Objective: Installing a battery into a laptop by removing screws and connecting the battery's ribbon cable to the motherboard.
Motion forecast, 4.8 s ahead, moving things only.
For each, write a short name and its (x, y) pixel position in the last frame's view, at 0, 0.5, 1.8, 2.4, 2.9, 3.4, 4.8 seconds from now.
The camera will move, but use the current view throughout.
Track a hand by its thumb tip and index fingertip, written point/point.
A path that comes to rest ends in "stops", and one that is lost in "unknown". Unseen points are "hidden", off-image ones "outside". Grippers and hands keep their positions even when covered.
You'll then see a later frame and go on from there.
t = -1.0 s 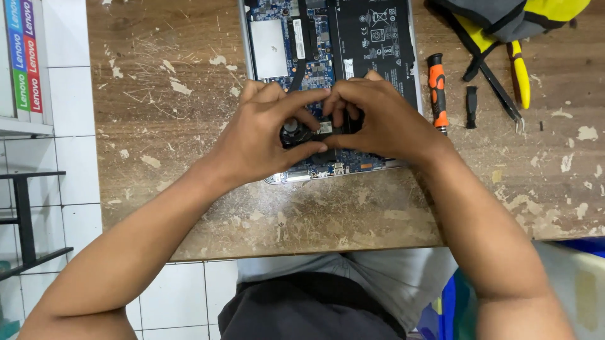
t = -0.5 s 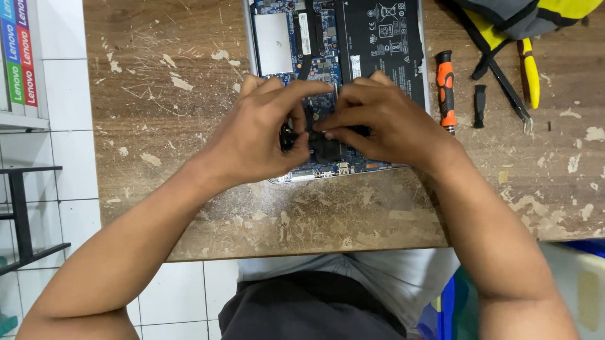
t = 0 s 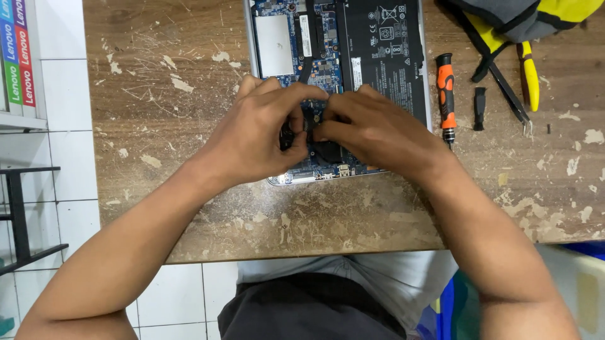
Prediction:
thin black cable with small connector: (312, 137) (312, 134) (319, 129) (321, 129) (320, 124) stops
left hand: (301, 141)/(324, 99) (304, 137)/(303, 134) (318, 146)/(305, 138) (306, 147)/(324, 133) (309, 146)/(316, 136) (310, 140)/(312, 135) (309, 145)/(320, 130)
right hand: (333, 135)/(321, 135) (330, 136)/(321, 131) (329, 130)/(321, 119) (328, 130)/(318, 122) (332, 127)/(319, 117) (331, 127)/(317, 119) (325, 118)/(322, 113)

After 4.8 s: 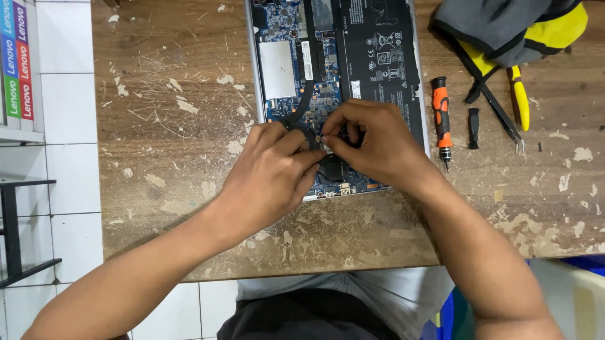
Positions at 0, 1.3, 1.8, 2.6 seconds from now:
left hand: (312, 166)/(322, 151) (315, 170)/(324, 151) (315, 167)/(324, 151) (296, 163)/(319, 149)

